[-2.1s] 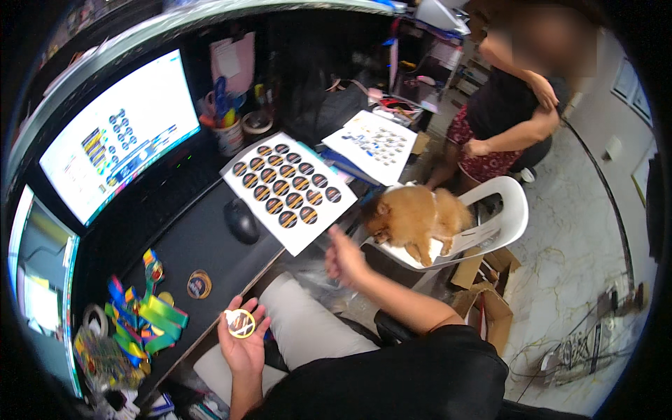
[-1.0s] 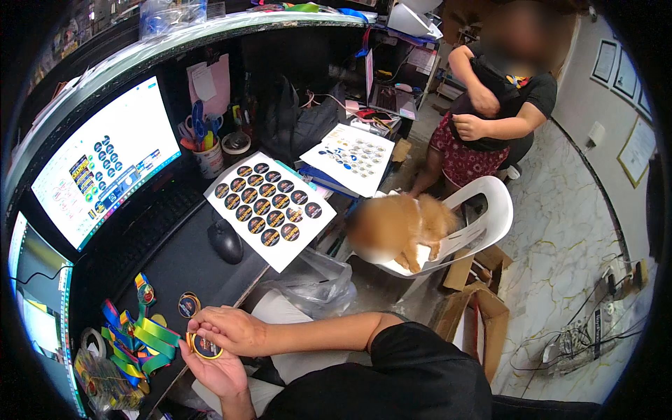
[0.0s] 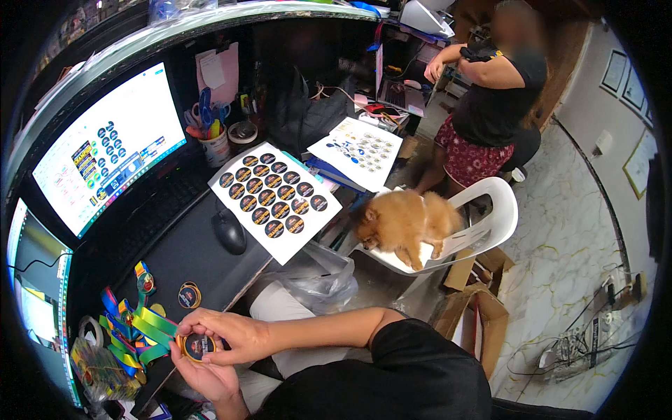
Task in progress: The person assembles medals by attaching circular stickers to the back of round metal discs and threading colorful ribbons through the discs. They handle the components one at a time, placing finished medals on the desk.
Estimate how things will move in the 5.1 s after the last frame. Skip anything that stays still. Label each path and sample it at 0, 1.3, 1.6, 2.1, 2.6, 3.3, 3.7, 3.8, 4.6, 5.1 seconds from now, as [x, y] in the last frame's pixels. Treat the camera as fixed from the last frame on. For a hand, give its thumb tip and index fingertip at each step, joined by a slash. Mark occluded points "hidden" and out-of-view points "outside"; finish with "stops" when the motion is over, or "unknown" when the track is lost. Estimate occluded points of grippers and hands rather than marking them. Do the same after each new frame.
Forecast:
gold medal with rainbow ribbon: [198, 345] [206, 285] [199, 295] [199, 293] [219, 275] [208, 281] [217, 274] [217, 273] [215, 273] [203, 307]
round black sticker: [198, 345] [236, 259] [225, 271] [198, 293] [218, 276] [206, 282] [215, 274] [215, 273] [217, 271] hidden
right hand: [213, 357]/[186, 327] [233, 244]/[228, 248] [222, 256]/[216, 259] [209, 356]/[198, 347] [228, 289]/[223, 281] [227, 288]/[223, 277] [227, 290]/[224, 278] [227, 288]/[223, 277] [223, 286]/[216, 264] [209, 313]/[194, 302]

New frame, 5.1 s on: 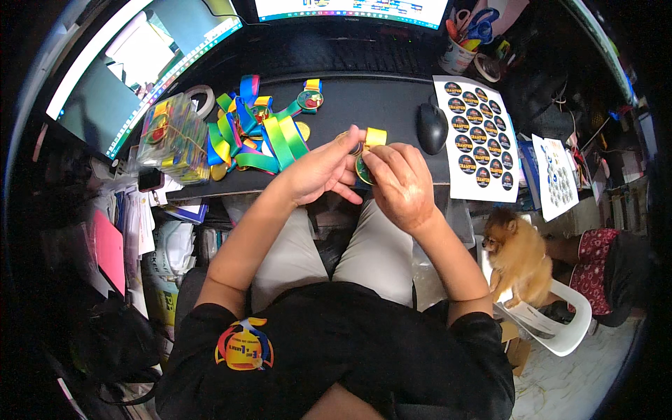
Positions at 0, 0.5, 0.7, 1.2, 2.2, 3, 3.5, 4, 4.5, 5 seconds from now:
gold medal with rainbow ribbon: [366, 166] [362, 154] [362, 153] [357, 146] [338, 100] [333, 101] [314, 103] [311, 103] [319, 100] [330, 98]
left hand: [352, 128]/[377, 142] [362, 147]/[367, 120] [362, 152]/[366, 118] [355, 153]/[345, 118] [312, 98]/[303, 84] [314, 101]/[303, 88] [292, 120]/[291, 91] [283, 110]/[288, 90] [311, 385]/[340, 370] [312, 411]/[342, 402]
right hand: [368, 177]/[369, 155] [373, 147]/[383, 146] [374, 146]/[384, 145] [363, 139]/[363, 138] [343, 93]/[344, 94] [330, 96]/[337, 94] [322, 99]/[328, 99] [319, 101]/[326, 98] [328, 93]/[340, 88] [358, 116]/[367, 111]

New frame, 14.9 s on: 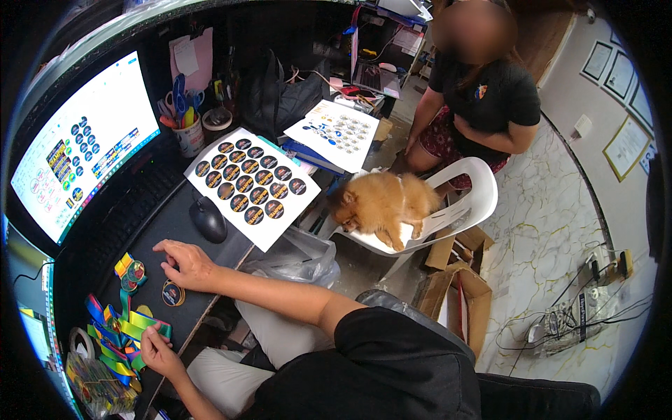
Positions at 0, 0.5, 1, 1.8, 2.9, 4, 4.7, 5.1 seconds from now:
gold medal with rainbow ribbon: [144, 313] [144, 313] [144, 313] [144, 313] [144, 313] hidden [134, 343] [179, 347]
left hand: [148, 328]/[158, 327] [148, 328]/[158, 326] [148, 327]/[158, 325] [151, 323]/[160, 323] [153, 323]/[161, 322] [163, 349]/[158, 347] [163, 333]/[130, 320] [201, 346]/[184, 317]
right hand: [167, 266]/[159, 249] [167, 266]/[159, 248] [168, 264]/[159, 245] [281, 291]/[274, 274] unknown

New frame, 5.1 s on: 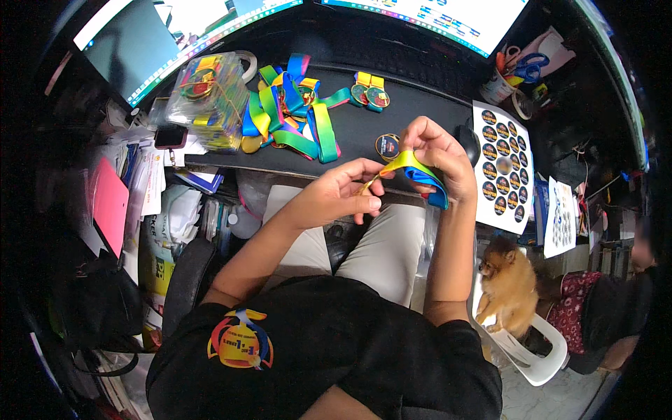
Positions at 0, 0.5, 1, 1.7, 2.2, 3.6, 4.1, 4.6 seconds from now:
gold medal with rainbow ribbon: [369, 186] [372, 204] [345, 260] [362, 171] [373, 170] [367, 156] stops
round black sticker: [387, 146] [387, 146] [387, 146] [392, 149] [379, 155] [371, 149] stops
left hand: [376, 205]/[388, 173] [384, 224]/[384, 190] [365, 249]/[372, 274] [360, 161]/[372, 166] [375, 166]/[382, 162] [367, 165]/[372, 157] [367, 165]/[370, 158] [367, 161]/[373, 146]
right hand: [420, 158]/[410, 142] [408, 186]/[402, 177] [397, 167]/[398, 167] [393, 144]/[386, 134] [386, 160]/[390, 144] [381, 158]/[385, 137] [381, 158]/[386, 139] [383, 165]/[386, 152]

